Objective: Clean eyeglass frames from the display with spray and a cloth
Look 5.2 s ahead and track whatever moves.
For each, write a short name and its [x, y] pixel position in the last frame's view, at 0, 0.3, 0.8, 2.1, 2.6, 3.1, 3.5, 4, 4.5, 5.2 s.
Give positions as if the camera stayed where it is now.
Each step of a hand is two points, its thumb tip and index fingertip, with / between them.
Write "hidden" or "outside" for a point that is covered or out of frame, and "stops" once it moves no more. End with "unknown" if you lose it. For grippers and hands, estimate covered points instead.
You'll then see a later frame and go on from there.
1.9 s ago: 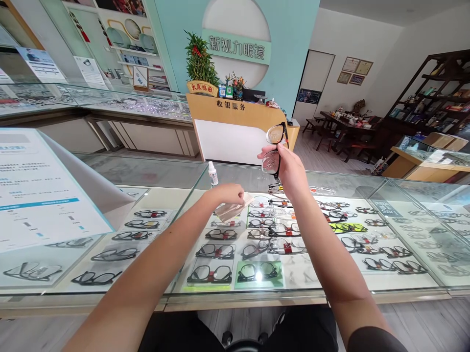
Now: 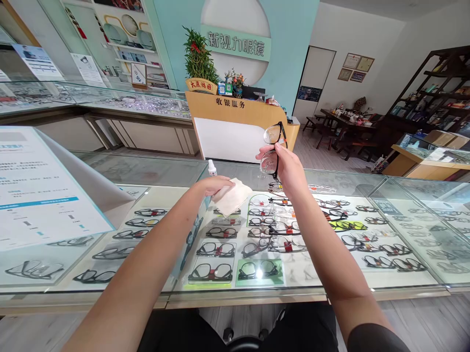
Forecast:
black half-rim eyeglasses: [273, 148] [272, 149] [269, 149] [256, 159] [255, 160] [254, 161] [253, 165] [260, 162] stops
cream cleaning cloth: [233, 198] [236, 171] [245, 144] [252, 148] [250, 153] [244, 160] [241, 158] [244, 163] stops
left hand: [239, 184]/[234, 182] [232, 157]/[235, 159] [244, 144]/[241, 131] [247, 149]/[245, 146] [252, 144]/[254, 152] [258, 154]/[258, 156] [247, 138]/[253, 156] [260, 159]/[252, 154] [264, 159]/[253, 153] [248, 140]/[246, 160]
right hand: [275, 140]/[261, 152] [273, 141]/[260, 153] [266, 146]/[252, 159] [250, 157]/[240, 173] [252, 158]/[242, 176] [253, 160]/[245, 179] [247, 164]/[240, 186] [259, 159]/[250, 176] [258, 161]/[252, 178] [258, 163]/[253, 184]

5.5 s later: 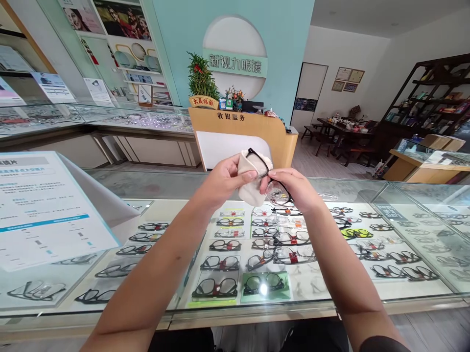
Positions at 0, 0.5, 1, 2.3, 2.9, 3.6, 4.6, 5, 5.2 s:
black half-rim eyeglasses: [268, 175] [263, 177] [277, 158] [268, 163] [272, 161] [267, 164] [276, 163] [269, 164] [268, 163]
cream cleaning cloth: [252, 177] [248, 175] [265, 187] [263, 192] [265, 189] [259, 188] [267, 190] [259, 189] [260, 191]
left hand: [261, 173]/[257, 169] [248, 152]/[247, 169] [265, 163]/[266, 174] [284, 185]/[269, 186] [283, 187]/[276, 178] [265, 168]/[264, 179] [282, 186]/[280, 178] [272, 172]/[267, 181] [266, 168]/[262, 184]
right hand: [266, 172]/[262, 192] [259, 176]/[253, 194] [280, 156]/[265, 165] [270, 160]/[255, 169] [276, 156]/[259, 160] [266, 164]/[247, 168] [279, 157]/[265, 168] [269, 162]/[252, 170] [267, 163]/[251, 170]

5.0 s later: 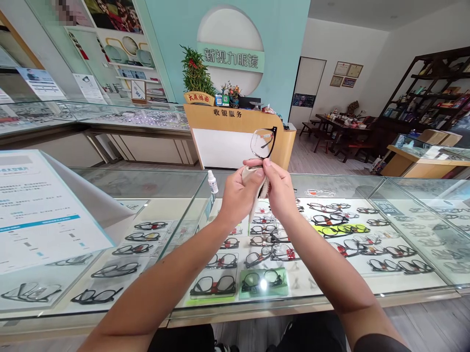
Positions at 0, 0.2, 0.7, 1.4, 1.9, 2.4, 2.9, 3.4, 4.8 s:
black half-rim eyeglasses: [264, 160] [263, 160] [271, 160] [270, 159] [267, 161] [265, 163] [292, 148] [279, 152] [290, 147]
cream cleaning cloth: [254, 187] [255, 188] [261, 187] [258, 188] [252, 190] [248, 184] [242, 181] [247, 186] hidden
left hand: [267, 168]/[262, 178] [260, 164]/[258, 182] [277, 183]/[275, 177] [273, 181]/[274, 178] [260, 165]/[260, 184] [267, 170]/[265, 177] [245, 152]/[249, 170] [252, 161]/[250, 171] unknown
right hand: [264, 158]/[246, 167] [261, 160]/[246, 167] [273, 157]/[261, 164] [273, 154]/[260, 160] [269, 157]/[255, 162] [268, 161]/[247, 168] [299, 144]/[282, 148] [279, 150]/[265, 159] [282, 153]/[275, 147]

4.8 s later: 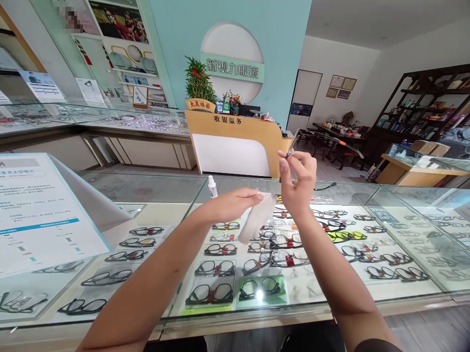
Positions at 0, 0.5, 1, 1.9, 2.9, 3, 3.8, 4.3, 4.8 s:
black half-rim eyeglasses: [291, 155] [291, 154] [274, 180] [252, 150] [255, 148] [255, 148] [255, 150] stops
cream cleaning cloth: hidden [232, 227] [237, 236] stops
right hand: [283, 160]/[276, 155] [294, 157]/[279, 163] [276, 176]/[273, 196] [275, 173]/[286, 141] [272, 164]/[283, 143] [271, 163]/[283, 144] [269, 165]/[280, 151] [268, 165]/[277, 155] [268, 166]/[276, 156]

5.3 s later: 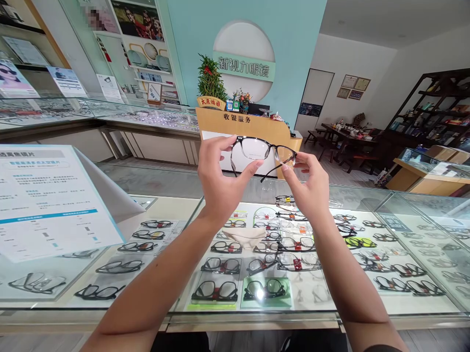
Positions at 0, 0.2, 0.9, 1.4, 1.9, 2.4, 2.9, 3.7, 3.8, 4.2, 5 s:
left hand: [260, 161]/[239, 141] [259, 159]/[238, 141] [260, 161]/[245, 148] [261, 161]/[245, 148] [259, 160]/[242, 147] [261, 161]/[239, 146] [264, 166]/[240, 142] [259, 163]/[238, 138] [261, 165]/[239, 140] [267, 168]/[243, 146] [263, 167]/[239, 142]
right hand: [283, 167]/[291, 157] [284, 166]/[296, 155] [290, 163]/[308, 147] [290, 162]/[309, 147] [288, 164]/[306, 150] [287, 165]/[298, 153] [285, 166]/[296, 152] [290, 164]/[305, 149] [294, 161]/[305, 150] [301, 157]/[302, 151] [310, 154]/[308, 152]

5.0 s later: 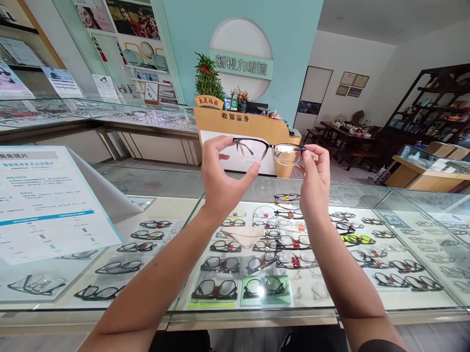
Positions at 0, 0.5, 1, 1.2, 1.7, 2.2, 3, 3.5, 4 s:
black half-rim eyeglasses: [270, 152] [265, 153] [266, 156] [267, 157] [267, 165] [265, 166] [264, 161] [261, 162] [275, 181]
left hand: [259, 166]/[234, 141] [258, 164]/[230, 138] [257, 165]/[234, 139] [256, 166]/[236, 139] [261, 175]/[255, 145] [263, 178]/[251, 143] [267, 170]/[265, 177] [256, 165]/[254, 170] [271, 181]/[267, 188]
right hand: [305, 152]/[304, 150] [302, 153]/[302, 151] [301, 156]/[300, 154] [302, 159]/[300, 154] [277, 169]/[275, 171] [273, 172]/[270, 179] [269, 169]/[265, 170] [282, 173]/[281, 174] [361, 203]/[365, 203]

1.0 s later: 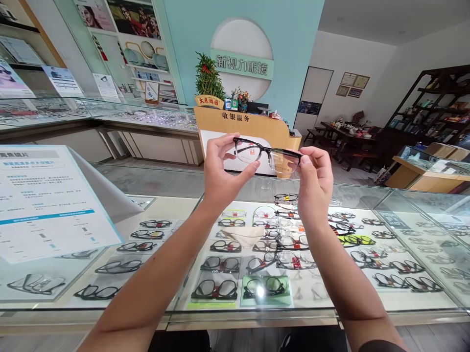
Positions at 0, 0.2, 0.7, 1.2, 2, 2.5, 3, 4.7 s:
black half-rim eyeglasses: [267, 156] [268, 157] [269, 165] [267, 166] [265, 162] [262, 162] [276, 182] hidden
left hand: [258, 165]/[235, 139] [257, 166]/[237, 139] [262, 175]/[257, 145] [264, 178]/[252, 143] [268, 171]/[266, 177] [257, 165]/[256, 170] [272, 182]/[268, 188] unknown
right hand: [303, 157]/[301, 154] [303, 159]/[302, 154] [278, 170]/[277, 171] [274, 173]/[272, 179] [270, 169]/[266, 170] [283, 174]/[282, 175] [362, 204]/[366, 204] [360, 209]/[368, 207]

